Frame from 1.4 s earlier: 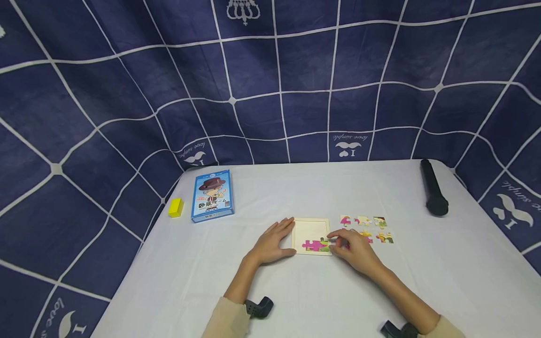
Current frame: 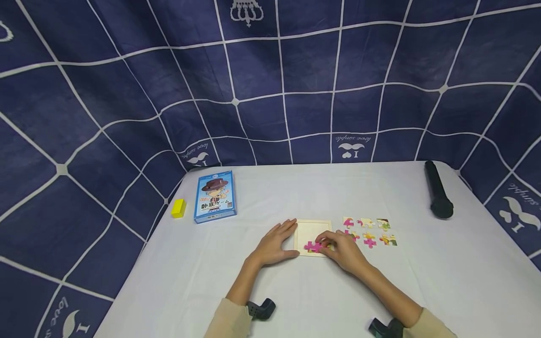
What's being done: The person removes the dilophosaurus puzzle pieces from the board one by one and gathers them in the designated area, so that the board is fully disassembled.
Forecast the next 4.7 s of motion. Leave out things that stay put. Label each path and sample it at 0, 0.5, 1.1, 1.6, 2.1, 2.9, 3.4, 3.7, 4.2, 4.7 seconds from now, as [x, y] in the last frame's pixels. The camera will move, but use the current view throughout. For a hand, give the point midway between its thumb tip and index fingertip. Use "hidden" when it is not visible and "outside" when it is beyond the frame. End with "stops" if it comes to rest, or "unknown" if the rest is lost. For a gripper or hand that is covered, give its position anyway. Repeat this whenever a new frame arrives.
mostly pink puzzle piece: [314, 247] [325, 242] [369, 253] [371, 255] stops
green and pink puzzle piece: [326, 247] [326, 247] [326, 247] [326, 247] [326, 247] [326, 246] [326, 247] [326, 247] [326, 246] [338, 242]
right hand: [316, 250] [330, 244] [376, 253] [378, 256] [377, 256] [326, 247] [323, 250] [324, 249] [325, 245] [339, 239]

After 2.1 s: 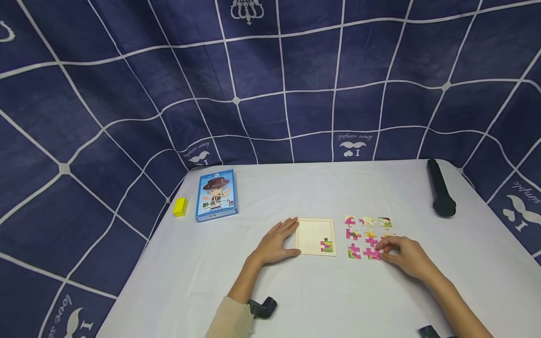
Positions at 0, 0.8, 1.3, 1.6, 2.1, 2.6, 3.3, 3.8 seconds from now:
green and pink puzzle piece: [326, 245] [327, 245] [327, 246] [327, 245] [327, 245] [339, 240] [392, 251] [396, 254]
right hand: [379, 255] [327, 246] [324, 249] [325, 248] [326, 244] [340, 238] [394, 248] [397, 254]

